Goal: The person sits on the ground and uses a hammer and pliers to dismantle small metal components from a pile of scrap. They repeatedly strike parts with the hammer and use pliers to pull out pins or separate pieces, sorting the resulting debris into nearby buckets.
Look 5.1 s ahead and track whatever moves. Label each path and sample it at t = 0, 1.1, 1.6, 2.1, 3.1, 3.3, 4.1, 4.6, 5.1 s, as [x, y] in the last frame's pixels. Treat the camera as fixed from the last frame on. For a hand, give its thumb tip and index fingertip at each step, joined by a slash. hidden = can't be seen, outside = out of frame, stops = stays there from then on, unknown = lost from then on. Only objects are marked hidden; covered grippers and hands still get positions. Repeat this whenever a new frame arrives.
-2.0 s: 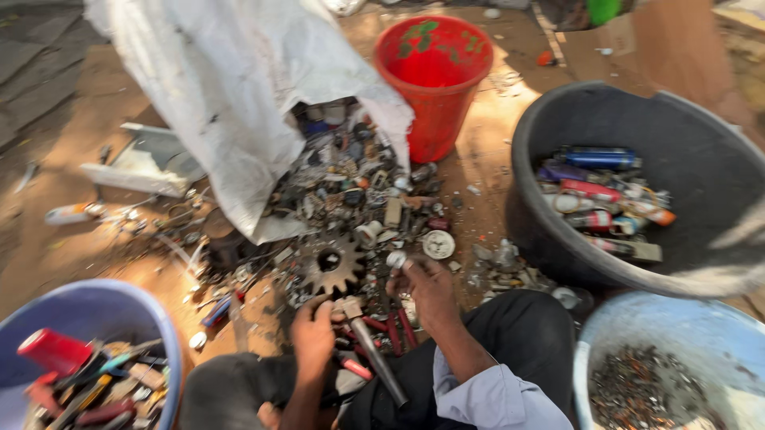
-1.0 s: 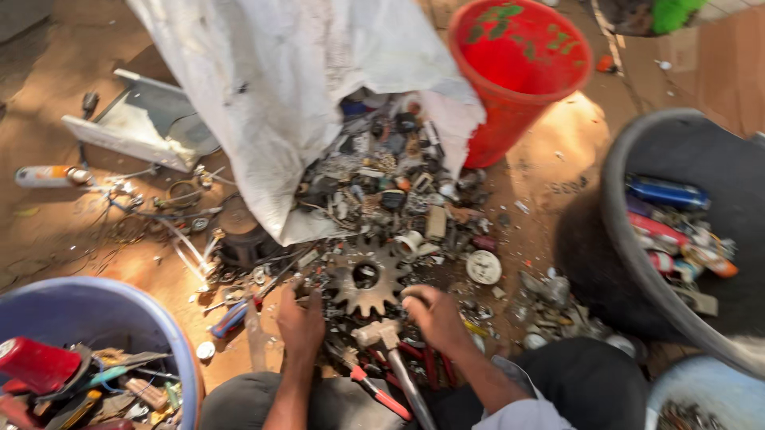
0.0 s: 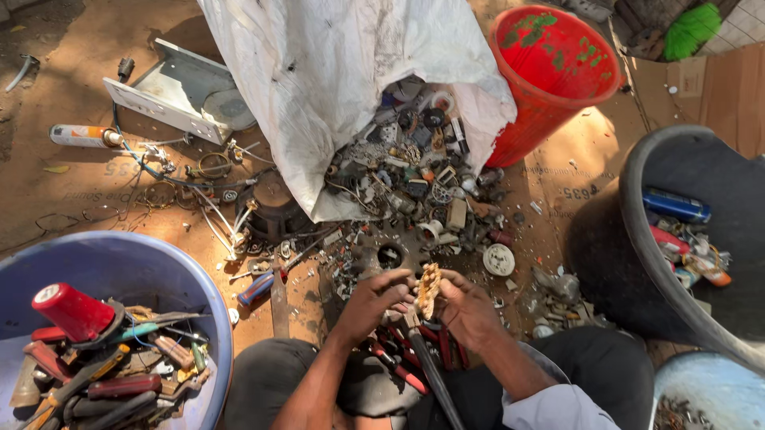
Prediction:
beaded metal bracelet piece: [428, 290] [417, 331] [351, 282] [358, 287] [379, 285] [377, 281] [352, 272] [357, 275] [344, 250]
red-handled combination pliers: [392, 361] [392, 361] [392, 361] [392, 361] [392, 361] [392, 361] [392, 361] [384, 347] [420, 312]
long red-handled metal snips: [451, 344] [451, 344] [451, 344] [452, 336] [454, 321] [464, 305] [468, 310] stops
metal hammer: [427, 364] [427, 364] [427, 364] [427, 364] [427, 364] [427, 364] [422, 355] [434, 340] [434, 340]
left hand: [402, 290]/[410, 277] [402, 317]/[417, 335] [360, 296]/[352, 288] [358, 293]/[353, 292] [379, 297]/[375, 286] [377, 296]/[374, 281] [358, 280]/[349, 272] [360, 286]/[358, 284] [348, 263]/[345, 251]
right hand: [445, 283]/[433, 276] [434, 322]/[429, 314] [445, 315]/[447, 302] [429, 329]/[438, 325] [450, 316]/[456, 321] [456, 320]/[455, 310] [414, 349]/[429, 315] [401, 363]/[408, 343] [424, 334]/[417, 308]

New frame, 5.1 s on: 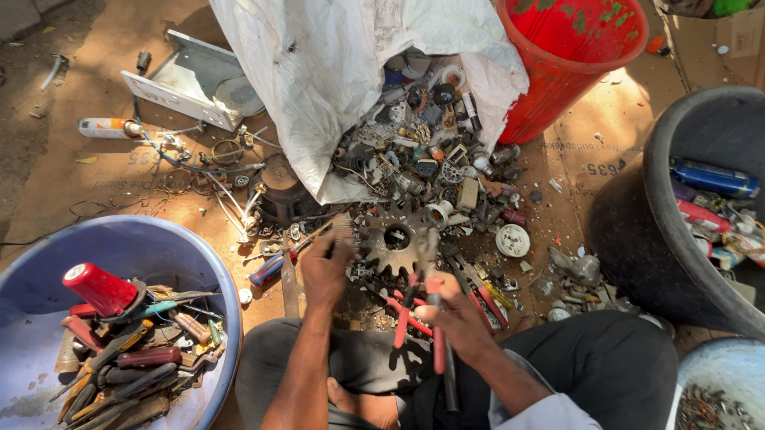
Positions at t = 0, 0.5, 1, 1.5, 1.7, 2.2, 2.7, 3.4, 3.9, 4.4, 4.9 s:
beaded metal bracelet piece: [343, 229] [382, 235] [388, 238] [388, 239] [388, 239] [385, 250] [376, 262] [376, 249] [383, 250] [382, 251] [385, 264]
red-handled combination pliers: [422, 290] [397, 310] [396, 308] [397, 307] [397, 306] [402, 309] [403, 302] [398, 303] [400, 301] [402, 300] [403, 309]
left hand: [346, 242]/[344, 230] [374, 244]/[376, 226] [378, 247]/[380, 229] [380, 249]/[382, 231] [383, 246]/[384, 230] [382, 257]/[386, 241] [370, 251]/[375, 240] [371, 251]/[373, 236] [376, 250]/[378, 234] [378, 247]/[384, 236] [376, 239]/[385, 244]
right hand: [423, 311]/[417, 286] [421, 340]/[395, 310] [426, 334]/[394, 308] [423, 331]/[395, 305] [425, 333]/[397, 306] [428, 334]/[404, 306] [425, 307]/[416, 288] [421, 325]/[396, 304] [424, 320]/[404, 306] [416, 319]/[395, 293] [437, 330]/[403, 301]

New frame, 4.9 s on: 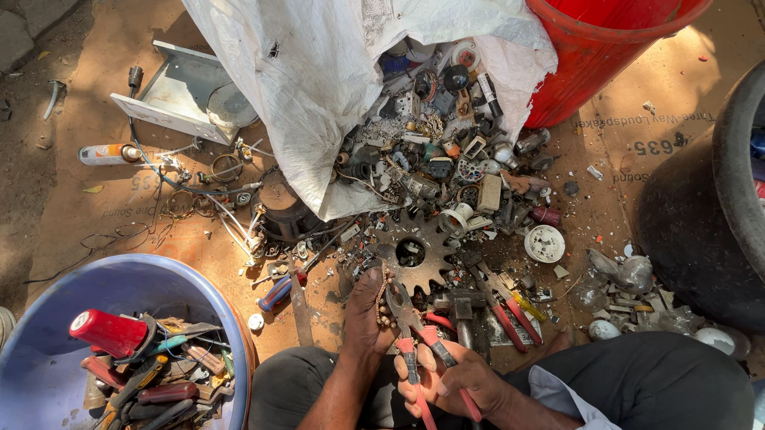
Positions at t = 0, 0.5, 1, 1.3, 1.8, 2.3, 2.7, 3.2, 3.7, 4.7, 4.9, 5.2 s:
beaded metal bracelet piece: [385, 299] [404, 282] [386, 282] [389, 286] [390, 281] [391, 283] [393, 280] [382, 280] [385, 282] [388, 273] [392, 278] [394, 285]
red-handled combination pliers: [415, 336] [427, 321] [414, 319] [417, 327] [422, 321] [422, 321] [426, 320] [427, 303] [422, 315] stops
left hand: [374, 271]/[384, 275] [407, 276]/[401, 272] [373, 265]/[386, 263] [377, 270]/[389, 266] [384, 268]/[383, 265] [388, 268]/[390, 269] [391, 270]/[392, 271] [376, 268]/[380, 276] [380, 268]/[379, 265] [383, 271]/[382, 268] [389, 273]/[386, 272] [389, 271]/[389, 270]
right hand: [442, 385]/[403, 347] [430, 368]/[419, 356] [433, 366]/[413, 337] [444, 383]/[412, 345] [434, 366]/[411, 333] [434, 364]/[411, 339] [439, 362]/[427, 357] [445, 331]/[427, 307] [435, 357]/[414, 334] [437, 358]/[423, 343] [440, 358]/[419, 340] [433, 356]/[414, 342]

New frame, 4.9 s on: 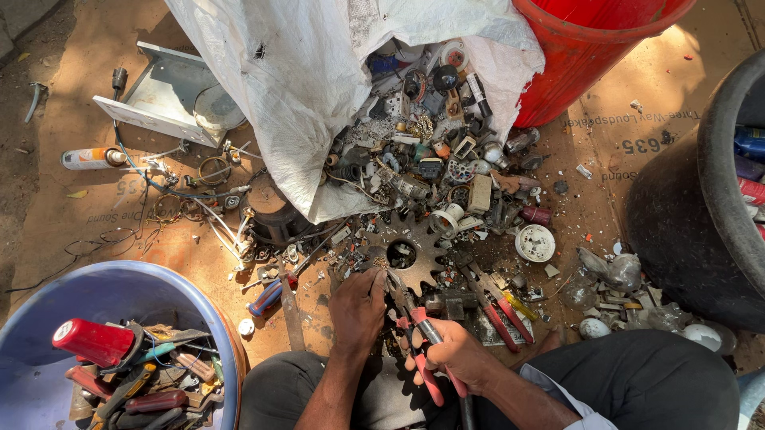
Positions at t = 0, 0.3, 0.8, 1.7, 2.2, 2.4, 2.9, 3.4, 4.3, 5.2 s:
beaded metal bracelet piece: [384, 279] [386, 287] [361, 307] [368, 289] [362, 304] [359, 304] [360, 306] [358, 304] [380, 295] [360, 282]
red-handled combination pliers: [412, 318] [416, 316] [412, 320] [419, 308] [410, 327] [411, 327] [414, 326] [416, 323] [446, 280] [404, 331]
left hand: [382, 275]/[378, 273] [381, 272]/[381, 271] [364, 275]/[363, 293] [364, 280]/[370, 263] [366, 292]/[373, 277] [364, 288]/[372, 277] [368, 292]/[379, 275] [364, 288]/[378, 274] [386, 293]/[388, 283] [343, 266]/[351, 257]
right hand: [433, 359]/[412, 341] [426, 357]/[407, 343] [425, 351]/[403, 336] [438, 350]/[414, 336] [443, 369]/[411, 344] [441, 367]/[405, 340] [442, 367]/[416, 357] [438, 362]/[398, 326] [447, 315]/[445, 298] [422, 372]/[397, 344]

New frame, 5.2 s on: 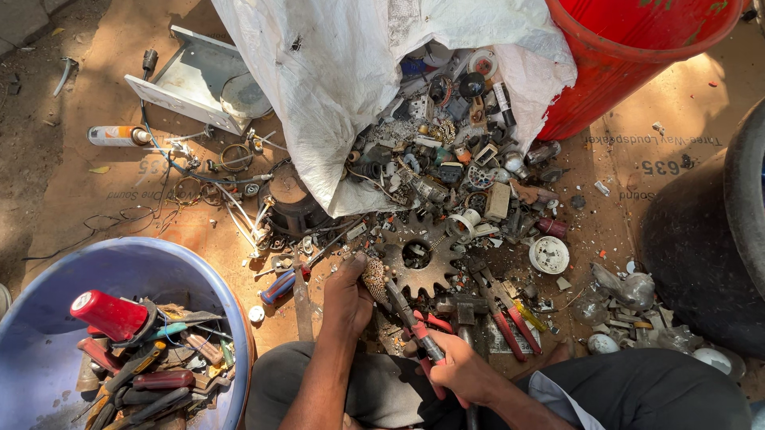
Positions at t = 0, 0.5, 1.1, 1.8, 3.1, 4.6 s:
beaded metal bracelet piece: [374, 278] [377, 262] [382, 266] [384, 266] [377, 272] [377, 271]
left hand: [358, 261]/[366, 253] [377, 275]/[371, 243] [381, 280]/[377, 245] [384, 283]/[377, 248] [379, 266]/[385, 275] [373, 262]/[380, 266]
right hand: [433, 372]/[408, 342] [435, 367]/[406, 340] [438, 371]/[406, 335] [431, 369]/[401, 340] [437, 341]/[432, 314] [440, 360]/[413, 336]

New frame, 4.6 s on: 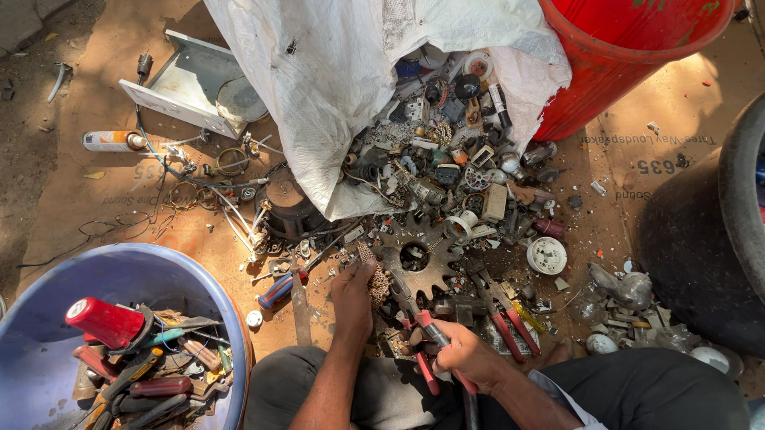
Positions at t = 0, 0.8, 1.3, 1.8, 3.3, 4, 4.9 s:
red-handled combination pliers: [420, 319] [416, 320] [430, 312] [437, 310] [421, 328] [422, 325] [428, 318]
left hand: [370, 264]/[377, 268] [372, 268]/[381, 282] [369, 273]/[386, 272] [364, 263]/[367, 287] [372, 267]/[366, 296] [391, 276]/[383, 272] [367, 261]/[373, 279]
right hand: [439, 362]/[411, 338] [425, 359]/[419, 326] [440, 338]/[439, 318] [451, 354]/[431, 332] [442, 366]/[416, 331] [446, 365]/[432, 354] [444, 350]/[416, 319]

